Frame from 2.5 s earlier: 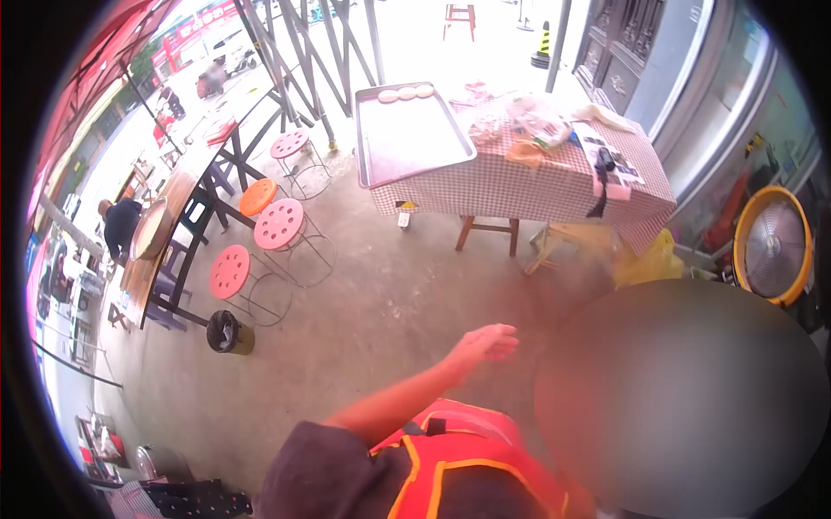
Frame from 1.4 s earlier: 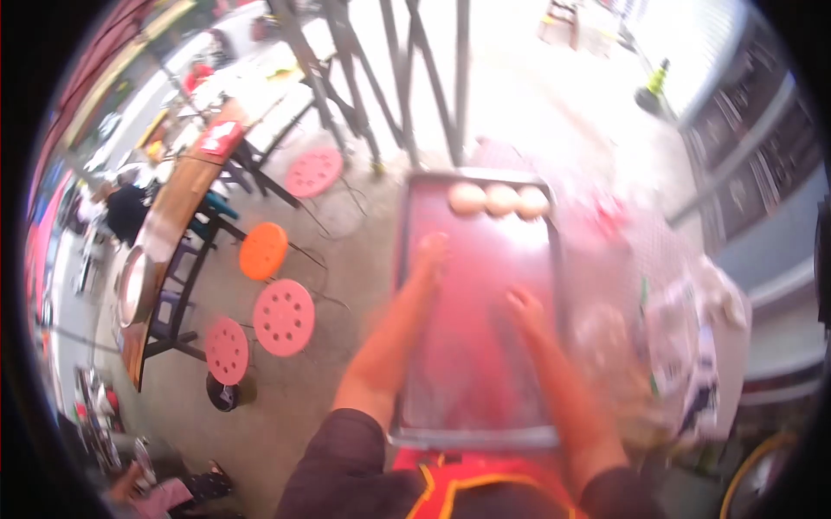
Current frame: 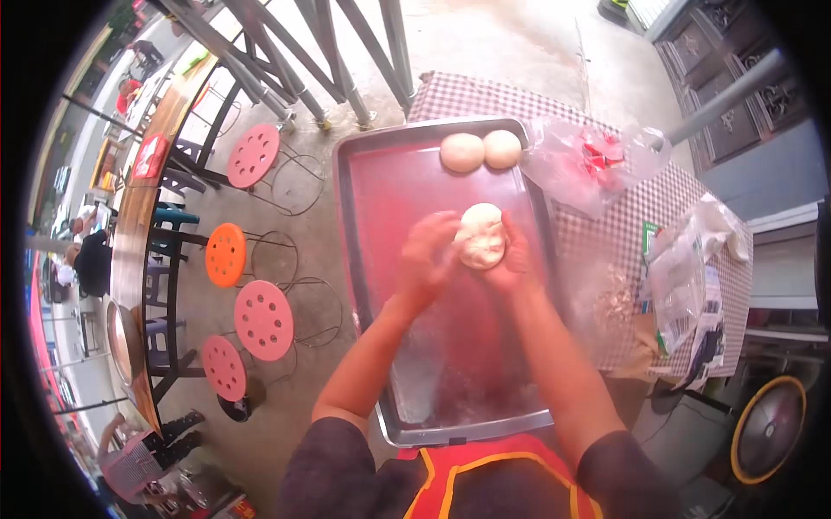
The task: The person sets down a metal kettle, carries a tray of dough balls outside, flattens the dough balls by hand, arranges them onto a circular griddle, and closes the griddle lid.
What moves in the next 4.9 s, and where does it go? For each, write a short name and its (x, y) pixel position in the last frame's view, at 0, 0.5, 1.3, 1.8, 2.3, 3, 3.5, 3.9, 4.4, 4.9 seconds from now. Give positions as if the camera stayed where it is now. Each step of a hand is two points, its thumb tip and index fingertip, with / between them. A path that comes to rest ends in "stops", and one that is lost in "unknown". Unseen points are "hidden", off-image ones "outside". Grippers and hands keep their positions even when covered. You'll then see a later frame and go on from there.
dough ball: (482, 236) (522, 260) (555, 292) (618, 375) (555, 512) outside outside stops
dough ball: (462, 152) (455, 147) (434, 152) (483, 283) (600, 454) outside outside outside outside outside
left hand: (458, 240)/(455, 220) (442, 134)/(433, 136) (425, 140)/(437, 138) (479, 261)/(503, 260) (616, 445)/(610, 447) outside outside outside outside outside
right hand: (507, 213)/(478, 214) (541, 241)/(514, 238) (571, 280)/(540, 267) (618, 367)/(602, 339) (555, 496)/(560, 487) outside outside outside outside outside

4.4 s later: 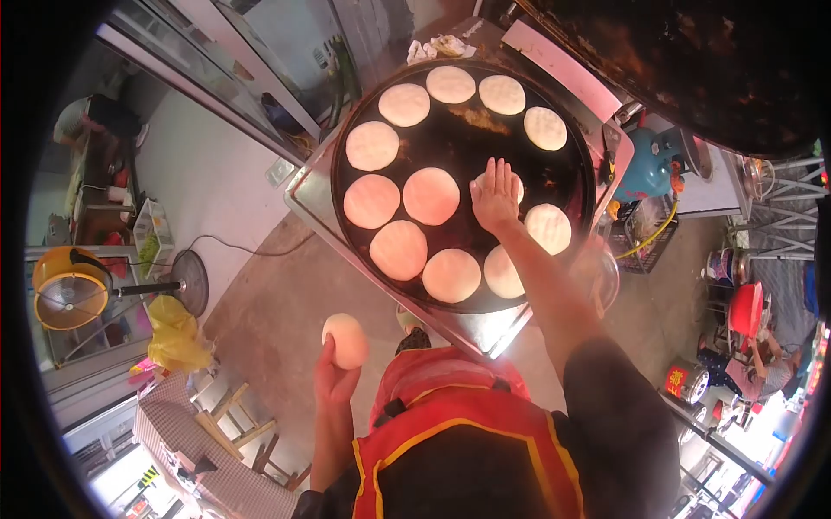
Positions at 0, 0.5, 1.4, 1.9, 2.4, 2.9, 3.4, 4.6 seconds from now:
dough ball: (497, 189) (497, 194) (556, 180) stops
dough ball: (344, 340) (338, 334) (399, 285) (493, 231) (493, 215) (497, 210) stops
left hand: (325, 336)/(338, 324) (319, 329)/(333, 318) (381, 283)/(391, 266) (428, 236)/(414, 212) (376, 301)/(370, 287) (375, 313)/(368, 300) (376, 318)/(374, 307) (323, 397)/(324, 391)
right hand: (473, 186)/(491, 160) (475, 204)/(486, 174) (499, 203)/(504, 177) (509, 221)/(493, 210) (493, 212)/(495, 192) (481, 212)/(489, 183) (474, 222)/(483, 189) (397, 386)/(397, 366)

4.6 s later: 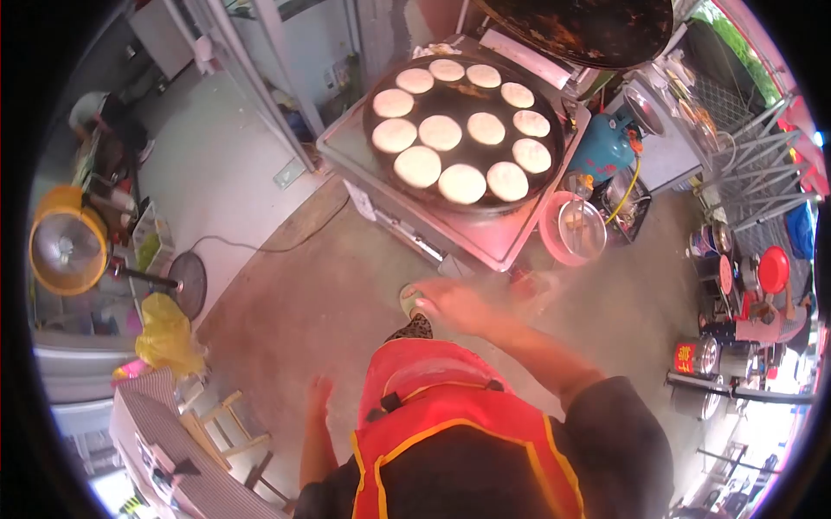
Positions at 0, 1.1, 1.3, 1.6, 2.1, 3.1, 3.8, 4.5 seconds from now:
dough ball: hidden outside outside outside outside outside (302, 458) (447, 183)
left hand: (326, 385)/(327, 382) outside outside outside outside outside (293, 474)/(285, 466) (312, 307)/(314, 292)
right hand: (419, 315)/(417, 297) outside outside outside outside outside (319, 419)/(310, 413) (464, 188)/(457, 182)

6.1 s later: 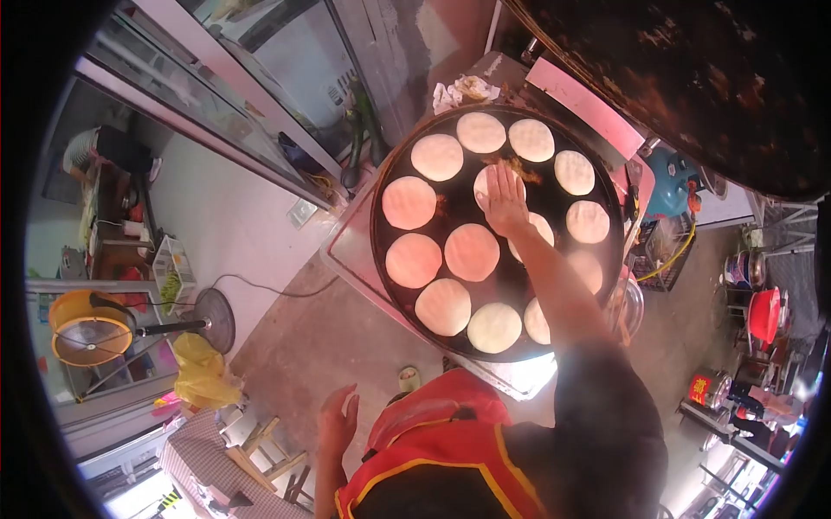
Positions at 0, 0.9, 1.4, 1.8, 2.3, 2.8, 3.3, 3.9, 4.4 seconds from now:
round griddle lid: (675, 80) (675, 80) (618, 115) (581, 138) (546, 161) hidden hidden hidden hidden

